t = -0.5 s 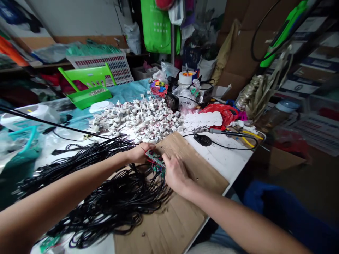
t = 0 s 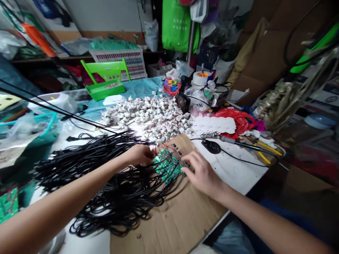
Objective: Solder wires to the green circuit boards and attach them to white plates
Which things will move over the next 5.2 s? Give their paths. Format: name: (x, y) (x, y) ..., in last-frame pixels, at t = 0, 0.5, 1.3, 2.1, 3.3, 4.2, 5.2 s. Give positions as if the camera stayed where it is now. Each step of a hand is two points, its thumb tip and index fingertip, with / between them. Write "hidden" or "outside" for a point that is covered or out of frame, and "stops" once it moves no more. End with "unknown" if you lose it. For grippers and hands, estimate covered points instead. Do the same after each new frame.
bunch of green circuit boards with black cables: (168, 164) (168, 161) (166, 160) (169, 161) (169, 158) (173, 163) (175, 165)
stacked strip of white plates: (213, 126) (213, 126) (213, 126) (213, 126) (213, 126) (213, 126) (207, 122)
left hand: (152, 161)/(150, 157) (159, 162)/(157, 158) (156, 161)/(157, 157) (165, 156)/(162, 153) (170, 152)/(171, 147) (177, 142)/(177, 137) unknown
right hand: (182, 168)/(179, 162) (172, 183)/(165, 181) (169, 179)/(172, 183) (173, 177)/(171, 180) (176, 168)/(175, 171) (186, 166)/(182, 156) (217, 125)/(217, 120)

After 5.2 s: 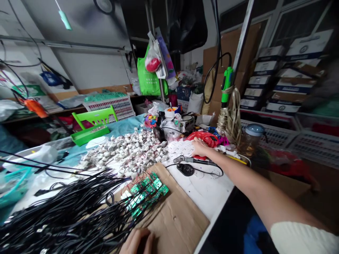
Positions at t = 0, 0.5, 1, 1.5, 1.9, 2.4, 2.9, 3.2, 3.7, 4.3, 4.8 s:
stacked strip of white plates: (182, 148) (182, 150) (182, 145) (155, 210) outside (163, 240) (158, 249) (161, 250) (170, 249) (190, 247) (235, 219)
right hand: (191, 149)/(191, 144) (190, 150)/(191, 146) (191, 147)/(192, 142) (185, 203)/(185, 200) outside/(166, 226) (176, 240)/(173, 219) outside/(156, 242) outside outside outside (223, 210)/(227, 219)

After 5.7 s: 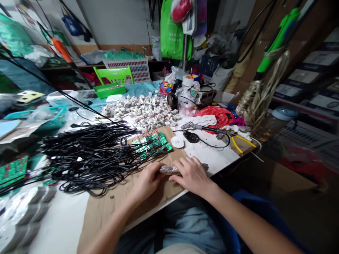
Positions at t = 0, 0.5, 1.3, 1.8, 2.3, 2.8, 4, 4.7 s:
stacked strip of white plates: (183, 169) (181, 167) (204, 189) (197, 183) (170, 169) (170, 171) (206, 181) (219, 175)
small stack of white plates: hidden hidden (189, 187) (183, 150) (183, 153) stops
small stack of white plates: hidden hidden hidden hidden hidden hidden (189, 187) (193, 147)
left hand: (164, 173)/(166, 170) (168, 171)/(167, 173) (191, 187)/(190, 187) (186, 152)/(180, 149) (157, 181)/(164, 165) (160, 177)/(160, 173) (200, 193)/(193, 196) (196, 146)/(191, 142)
right hand: (170, 179)/(176, 168) (179, 169)/(183, 169) (203, 184)/(208, 190) (192, 180)/(204, 184) (160, 177)/(167, 169) (169, 180)/(176, 170) (200, 186)/(206, 184) (216, 169)/(217, 176)

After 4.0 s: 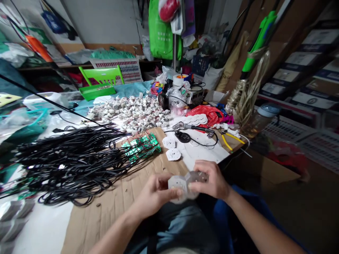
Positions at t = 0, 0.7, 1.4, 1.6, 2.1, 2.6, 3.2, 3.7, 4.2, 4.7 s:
stacked strip of white plates: (194, 182) (206, 175) (169, 178) (170, 174) (172, 168) (174, 173) (175, 179) (184, 198) (191, 200) (200, 150)
small stack of white plates: (178, 189) (185, 147) stops
small stack of white plates: hidden hidden hidden hidden hidden hidden hidden (167, 208) (177, 207) (177, 168)
left hand: (187, 195)/(181, 198) (186, 147)/(183, 142) (158, 180)/(161, 175) (160, 178)/(161, 177) (163, 174)/(162, 171) (167, 178)/(166, 171) (164, 183)/(165, 179) (167, 202)/(168, 204) (176, 211)/(175, 208) (184, 167)/(180, 162)
right hand: (188, 187)/(195, 185) (204, 169)/(207, 176) (165, 182)/(166, 171) (168, 177)/(170, 176) (168, 171)/(174, 171) (170, 175)/(173, 173) (170, 184)/(172, 180) (180, 184)/(179, 197) (190, 185)/(189, 204) (196, 146)/(198, 145)

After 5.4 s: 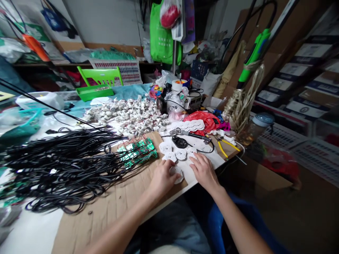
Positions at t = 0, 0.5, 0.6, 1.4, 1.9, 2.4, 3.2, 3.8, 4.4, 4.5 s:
stacked strip of white plates: (193, 155) (191, 163) (191, 158) stops
small stack of white plates: (177, 174) (160, 168) (158, 166) (155, 169) stops
soldering iron: (195, 135) (195, 135) (195, 135) (204, 141) (202, 156) (205, 159) (204, 157) (197, 158) stops
small green circuit board with wires: hidden hidden hidden hidden hidden (134, 194) (133, 188) (135, 184) (136, 180) (137, 179)
left hand: (177, 175)/(175, 168) (161, 167)/(159, 162) (158, 165)/(157, 160) (134, 182)/(138, 180) (128, 183)/(128, 172) (130, 180)/(129, 184) (119, 191)/(129, 190) unknown
right hand: (191, 164)/(188, 158) (185, 175)/(179, 173) (184, 173)/(179, 171) (190, 135)/(190, 132) (190, 149)/(190, 145) (191, 151)/(191, 146) (192, 149)/(191, 144) (186, 149)/(183, 145) stops

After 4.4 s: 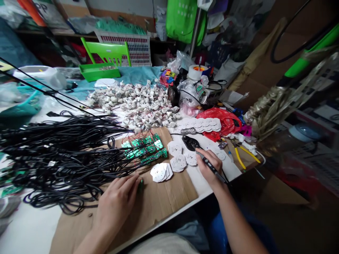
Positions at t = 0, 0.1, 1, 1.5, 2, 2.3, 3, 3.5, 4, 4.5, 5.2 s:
soldering iron: (210, 166) (210, 166) (210, 169) (194, 194) (198, 193) (194, 195) (184, 201) (182, 200) (184, 200) (185, 197) (185, 195)
small green circuit board with wires: (141, 185) (142, 183) (139, 200) hidden hidden hidden hidden hidden hidden hidden hidden
left hand: (140, 182)/(139, 176) (140, 178)/(142, 172) (148, 180)/(151, 174) (151, 178)/(150, 187) (149, 179)/(148, 187) (150, 178)/(148, 187) (148, 181)/(148, 187) (148, 181)/(148, 187) (149, 181)/(148, 186) (148, 178)/(150, 181) (149, 174)/(149, 178)
right hand: (200, 154)/(196, 149) (199, 154)/(196, 149) (199, 159)/(195, 151) (183, 187)/(176, 179) (187, 185)/(180, 178) unknown

